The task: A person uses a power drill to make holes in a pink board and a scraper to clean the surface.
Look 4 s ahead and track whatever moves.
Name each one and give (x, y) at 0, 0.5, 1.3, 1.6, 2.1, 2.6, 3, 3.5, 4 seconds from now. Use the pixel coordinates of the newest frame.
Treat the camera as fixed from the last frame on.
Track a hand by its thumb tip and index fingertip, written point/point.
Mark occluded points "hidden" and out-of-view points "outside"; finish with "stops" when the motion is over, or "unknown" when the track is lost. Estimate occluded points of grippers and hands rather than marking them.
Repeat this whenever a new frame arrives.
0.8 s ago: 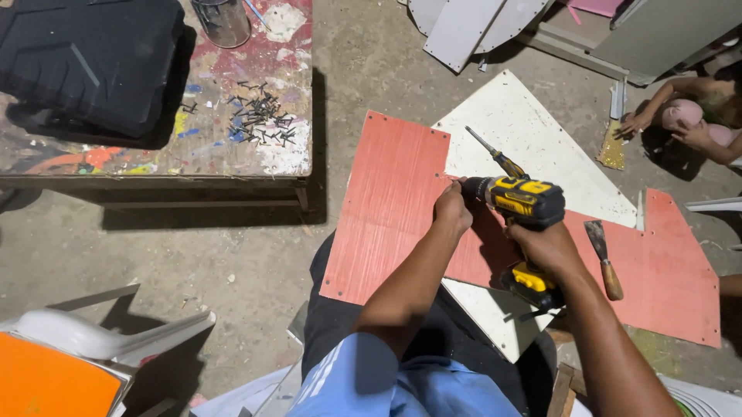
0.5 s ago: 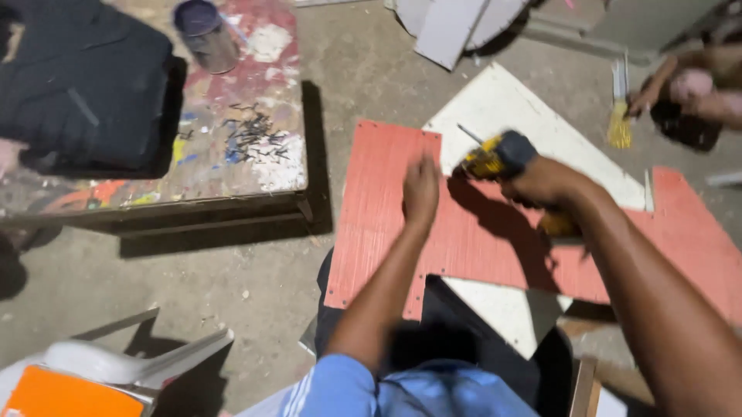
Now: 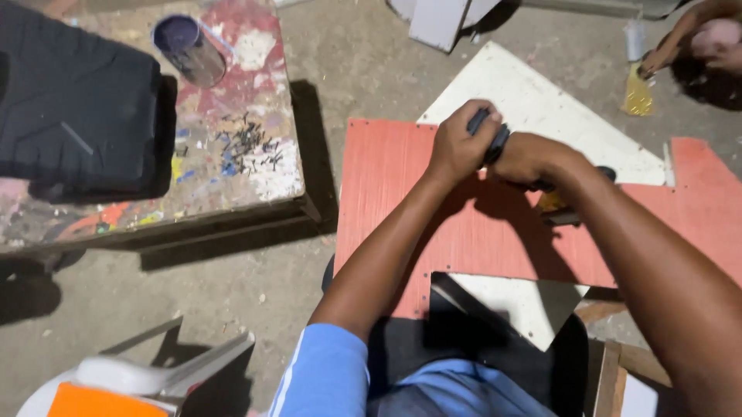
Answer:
yellow and black cordless drill: (510, 160) (495, 160) (508, 114) (591, 198) (523, 245) (521, 236) (525, 243) (530, 240) (528, 228)
left hand: (498, 120)/(498, 114) (465, 127)/(463, 120) (389, 123)/(384, 114) (439, 199)/(434, 177) (451, 178)/(430, 153) (418, 235)/(404, 206) (320, 287)/(327, 284) (328, 290)/(330, 288) (377, 324)/(367, 302)
right hand: (498, 175)/(506, 182) (489, 180)/(497, 182) (500, 144)/(503, 135) (573, 215)/(585, 195) (525, 268)/(523, 226) (523, 262)/(521, 220) (533, 265)/(528, 221) (539, 261)/(528, 218) (538, 254)/(531, 207)

